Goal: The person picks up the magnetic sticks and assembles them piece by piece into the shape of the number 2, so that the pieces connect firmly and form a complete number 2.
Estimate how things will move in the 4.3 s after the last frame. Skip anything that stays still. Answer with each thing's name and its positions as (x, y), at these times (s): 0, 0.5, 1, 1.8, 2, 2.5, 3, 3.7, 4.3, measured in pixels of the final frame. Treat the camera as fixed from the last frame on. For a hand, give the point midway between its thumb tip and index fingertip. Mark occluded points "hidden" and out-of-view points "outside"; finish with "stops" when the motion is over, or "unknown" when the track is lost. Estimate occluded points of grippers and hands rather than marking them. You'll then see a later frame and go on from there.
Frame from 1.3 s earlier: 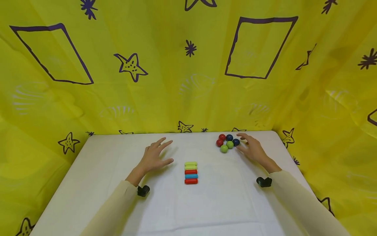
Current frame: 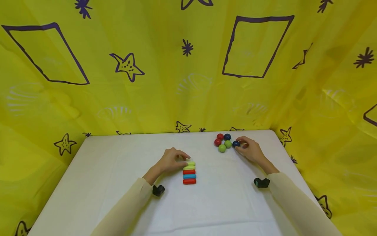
dark blue magnetic ball: (236, 144) (235, 144) (235, 145) (235, 152) (233, 154) (227, 159) (222, 160) (226, 159) (228, 159)
light green magnetic stick: (190, 163) (189, 162) (189, 161) (188, 161) (189, 160) (190, 159) (198, 159) (212, 158) (219, 160)
left hand: (191, 162) (191, 162) (191, 162) (190, 162) (190, 162) (192, 161) (199, 161) (215, 160) (221, 161)
right hand: (239, 145) (239, 145) (238, 145) (238, 152) (236, 155) (230, 159) (225, 160) (229, 160) (231, 159)

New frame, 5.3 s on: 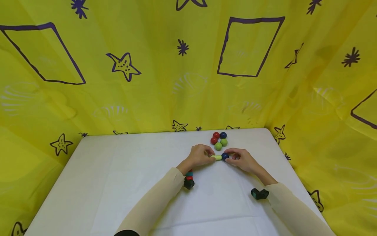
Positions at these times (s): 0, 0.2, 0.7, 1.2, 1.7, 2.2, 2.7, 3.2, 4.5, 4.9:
dark blue magnetic ball: (225, 157) (226, 156) (226, 156) (226, 156) (227, 156) (226, 156) (226, 156) (226, 156) (220, 156) (209, 155)
light green magnetic stick: (216, 157) (217, 157) (217, 157) (217, 157) (217, 157) (217, 157) (217, 157) (217, 157) (210, 157) (200, 155)
red magnetic ball: (214, 140) (214, 140) (214, 140) (215, 140) (214, 140) (209, 142) (205, 150) (203, 156) (201, 156) (191, 155)
left hand: (218, 158) (217, 152) (216, 140) (217, 141) (218, 140) (213, 143) (209, 151) (208, 156) (205, 158) (194, 156)
right hand: (228, 157) (229, 157) (229, 157) (229, 157) (229, 157) (229, 157) (229, 157) (229, 156) (222, 157) (212, 155)

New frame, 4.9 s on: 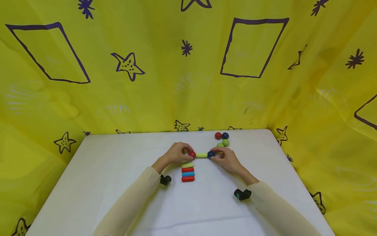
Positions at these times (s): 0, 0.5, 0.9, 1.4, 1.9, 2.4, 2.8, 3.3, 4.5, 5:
dark blue magnetic ball: (211, 155) (203, 149) (205, 145) stops
light green magnetic stick: (201, 155) (195, 149) (196, 146) stops
red magnetic ball: (193, 155) (186, 149) (187, 146) stops
light green magnetic stick: (187, 165) (187, 165) (187, 165) (187, 165) (187, 165) (187, 165) (187, 165) (187, 166) (189, 163) (196, 161)
left hand: (195, 156) (189, 150) (191, 146) stops
right hand: (214, 155) (206, 148) (208, 144) (209, 144) (214, 143) (210, 151) (197, 159) (188, 165) (191, 164) (198, 162)

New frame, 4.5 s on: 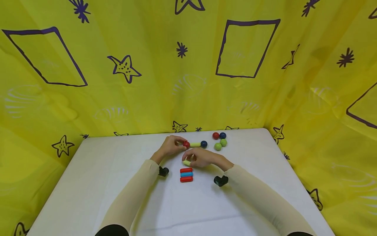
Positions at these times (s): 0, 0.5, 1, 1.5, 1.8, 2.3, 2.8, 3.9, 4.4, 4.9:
light green magnetic stick: (187, 163) (193, 161) (206, 161) (213, 160) (213, 160) (209, 156) (206, 153) stops
right hand: (189, 164) (195, 162) (209, 161) (216, 161) (216, 161) (211, 155) (208, 151) stops

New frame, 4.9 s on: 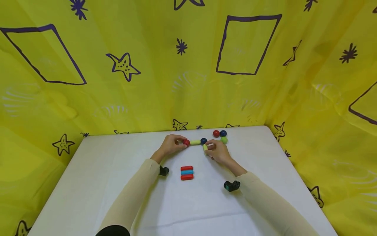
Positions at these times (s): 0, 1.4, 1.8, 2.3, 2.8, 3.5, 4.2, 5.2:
dark blue magnetic ball: (223, 134) (223, 134) (223, 134) (222, 134) (223, 133) (226, 133) (226, 140) (212, 156)
right hand: (208, 149) (227, 143) (227, 134) (226, 131) (226, 133) (229, 132) (230, 141) (215, 157)

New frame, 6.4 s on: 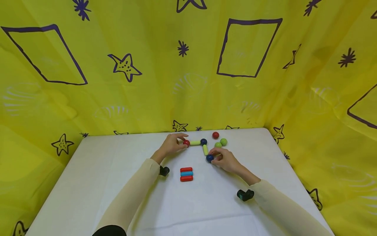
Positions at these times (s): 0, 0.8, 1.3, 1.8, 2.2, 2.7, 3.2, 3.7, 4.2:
left hand: (191, 142) (205, 147) (209, 152) (210, 155) (211, 152) (210, 152) (210, 152) (210, 152) (207, 151)

